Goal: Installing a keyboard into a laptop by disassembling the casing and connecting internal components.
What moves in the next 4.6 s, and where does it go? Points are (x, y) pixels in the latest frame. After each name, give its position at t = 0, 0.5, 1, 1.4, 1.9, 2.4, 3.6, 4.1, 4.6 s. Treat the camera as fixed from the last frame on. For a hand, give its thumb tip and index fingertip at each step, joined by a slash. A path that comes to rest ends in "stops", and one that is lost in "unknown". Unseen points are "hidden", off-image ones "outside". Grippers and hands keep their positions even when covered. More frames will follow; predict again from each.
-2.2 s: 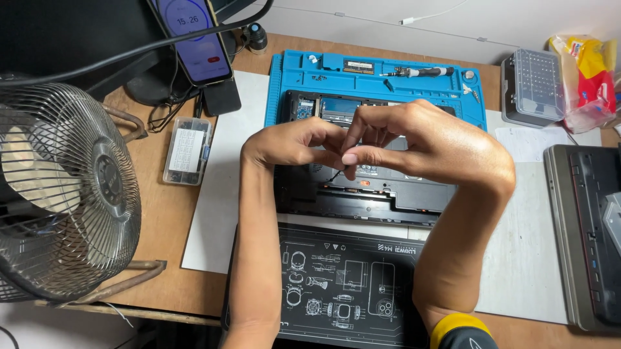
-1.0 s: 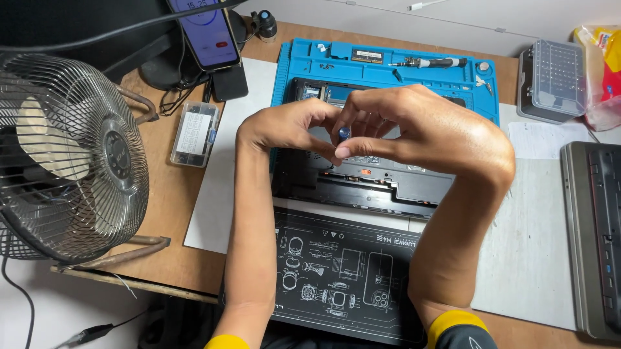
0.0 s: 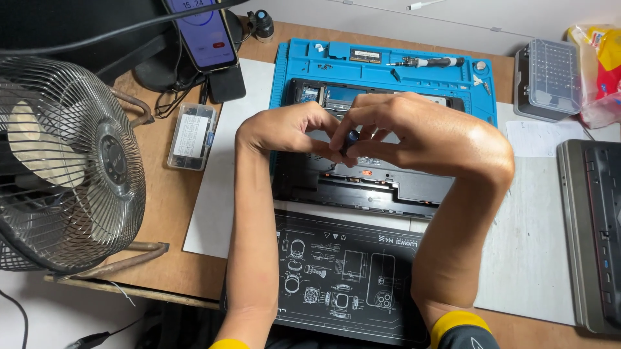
black precision screwdriver with blue cap: (347, 146) (352, 133) (451, 148) (471, 156) (466, 158) (466, 159) (469, 158) (487, 170) (444, 173)
left hand: (343, 161)/(355, 160) (339, 169)/(349, 142) (352, 160)/(365, 144) (383, 167)/(379, 154) (385, 157)/(381, 154) (378, 153)/(382, 157) (391, 156)/(384, 156) (393, 165)/(399, 141) (372, 152)/(388, 136)
right hand: (354, 152)/(338, 157) (342, 146)/(339, 128) (461, 148)/(512, 147) (490, 157)/(521, 163) (491, 159)/(521, 169) (492, 159)/(522, 168) (492, 161)/(530, 166) (516, 176)/(562, 190) (457, 176)/(492, 179)

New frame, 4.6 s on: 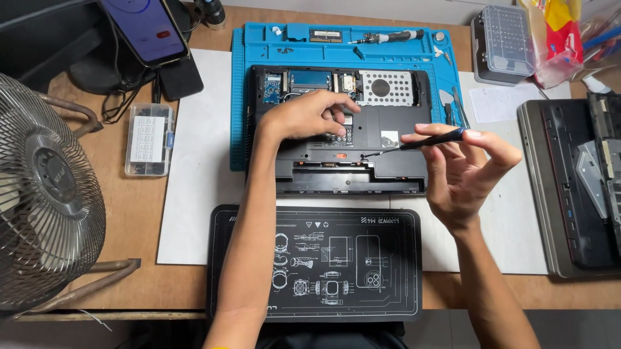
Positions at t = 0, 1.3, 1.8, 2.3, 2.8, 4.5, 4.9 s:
black precision screwdriver with blue cap: (417, 144) (400, 138) (400, 140) (403, 139) (399, 146) (394, 135) (398, 126)
left hand: (344, 134)/(358, 116) (407, 143)/(418, 149) (404, 147)/(410, 150) (403, 139)/(405, 156) (394, 117)/(409, 130) (173, 321)/(166, 309) (187, 274)/(176, 260)
right hand: (431, 147)/(465, 145) (426, 136)/(422, 120) (426, 132)/(413, 126) (436, 135)/(418, 125) (423, 141)/(438, 137) (422, 125)/(427, 125) (432, 124)/(432, 122)

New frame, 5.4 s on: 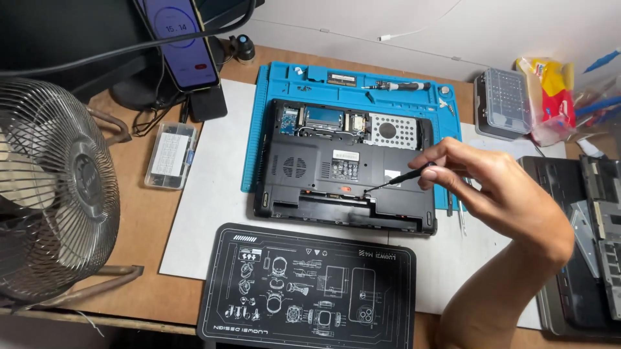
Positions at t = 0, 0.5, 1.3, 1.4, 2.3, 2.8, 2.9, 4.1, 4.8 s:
right hand: (428, 177)/(415, 169) (428, 189)/(429, 186) (401, 157)/(449, 188) (401, 153)/(444, 186) (413, 171)/(407, 162) (405, 174)/(421, 165) (401, 176)/(422, 168) (411, 163)/(421, 154) (404, 174)/(424, 165)

